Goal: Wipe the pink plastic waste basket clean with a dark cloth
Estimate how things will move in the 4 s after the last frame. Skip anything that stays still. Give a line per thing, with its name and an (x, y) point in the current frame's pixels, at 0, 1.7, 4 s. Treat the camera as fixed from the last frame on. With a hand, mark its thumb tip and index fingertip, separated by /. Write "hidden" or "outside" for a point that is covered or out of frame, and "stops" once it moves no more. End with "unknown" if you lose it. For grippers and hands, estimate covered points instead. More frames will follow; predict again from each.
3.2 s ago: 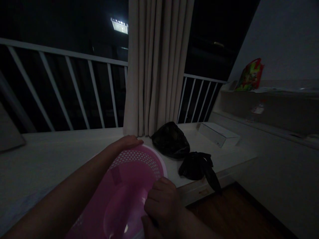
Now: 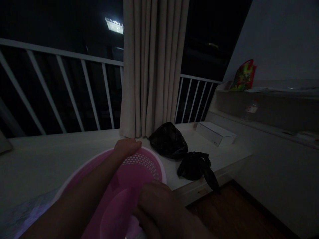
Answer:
right hand: (133, 212)/(140, 221) (137, 218)/(146, 220) (141, 214)/(147, 221)

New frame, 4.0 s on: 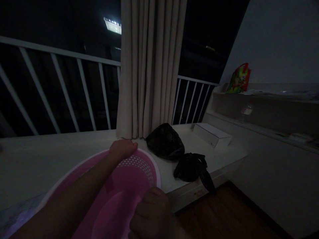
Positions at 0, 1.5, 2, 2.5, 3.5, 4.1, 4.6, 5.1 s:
pink plastic waste basket: hidden (114, 198) (112, 199) (112, 200) (111, 205) (111, 205) (110, 204) (111, 201)
dark cloth: hidden hidden hidden hidden (150, 197) (152, 185) (151, 187) (153, 180)
right hand: (134, 218)/(140, 225) (136, 214)/(145, 221) (141, 212)/(147, 219) (143, 213)/(147, 219) (149, 196)/(152, 201) (148, 185)/(142, 175) (141, 167)/(153, 162) (144, 163)/(152, 158)

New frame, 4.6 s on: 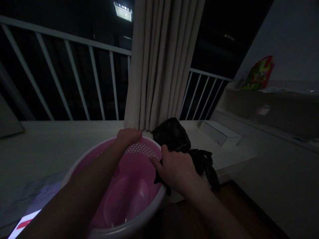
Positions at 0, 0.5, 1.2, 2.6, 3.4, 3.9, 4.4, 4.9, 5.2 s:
pink plastic waste basket: (120, 188) (121, 186) (121, 185) (122, 185) (121, 184) (121, 183) (140, 179) (131, 184) (121, 184)
dark cloth: (160, 177) (162, 171) (161, 171) (158, 154) (161, 158) (164, 158) (159, 179) (163, 166) (164, 159)
right hand: (151, 157)/(162, 154) (153, 154)/(162, 150) (154, 156)/(159, 145) (157, 156)/(157, 148) (156, 154)/(160, 138) (156, 179)/(156, 188) (158, 174)/(157, 180) (156, 179)/(159, 187) (155, 182)/(162, 186)

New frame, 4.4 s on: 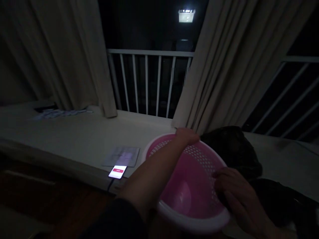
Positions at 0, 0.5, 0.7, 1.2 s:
pink plastic waste basket: (185, 181) (177, 181) (169, 176) (167, 173)
dark cloth: (222, 196) (229, 183) (233, 176) (231, 183)
right hand: (221, 190)/(217, 196) (222, 195)/(222, 206) (220, 198)/(227, 208) (208, 203)/(216, 208)

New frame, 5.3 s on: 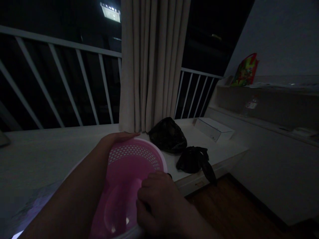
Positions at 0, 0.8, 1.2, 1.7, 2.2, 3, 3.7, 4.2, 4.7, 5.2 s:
dark cloth: (168, 177) (168, 178) (168, 181) (154, 191) (152, 191) (154, 194) (150, 198) (168, 180) (167, 178) (171, 176)
left hand: (138, 134)/(131, 141) (139, 141)/(128, 146) stops
right hand: (139, 205)/(145, 209) (133, 209)/(139, 212) (133, 208)/(137, 212) (141, 193)/(145, 201) (142, 192)/(148, 201) (142, 190)/(151, 200) (140, 197)/(138, 198) (133, 201)/(137, 202) (132, 198)/(142, 201) (137, 198)/(142, 203)

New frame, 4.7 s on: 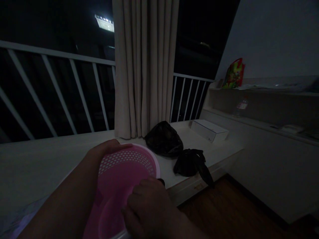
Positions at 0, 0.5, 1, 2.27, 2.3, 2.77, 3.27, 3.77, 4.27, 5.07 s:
pink plastic waste basket: (117, 194) (117, 192) (117, 191) hidden hidden (122, 185) (117, 189) (121, 189) (120, 189) (118, 187)
dark cloth: (160, 183) (164, 180) (165, 180) (147, 194) (148, 194) (144, 199) (146, 197) (143, 201) (143, 202) (136, 209)
right hand: (125, 206)/(135, 209) (129, 205)/(135, 211) (131, 204)/(135, 211) (139, 193)/(145, 199) (140, 192)/(145, 198) (141, 191)/(146, 194) (140, 198)/(148, 199) (140, 195)/(145, 201) (139, 196)/(145, 201) (134, 200)/(139, 207)

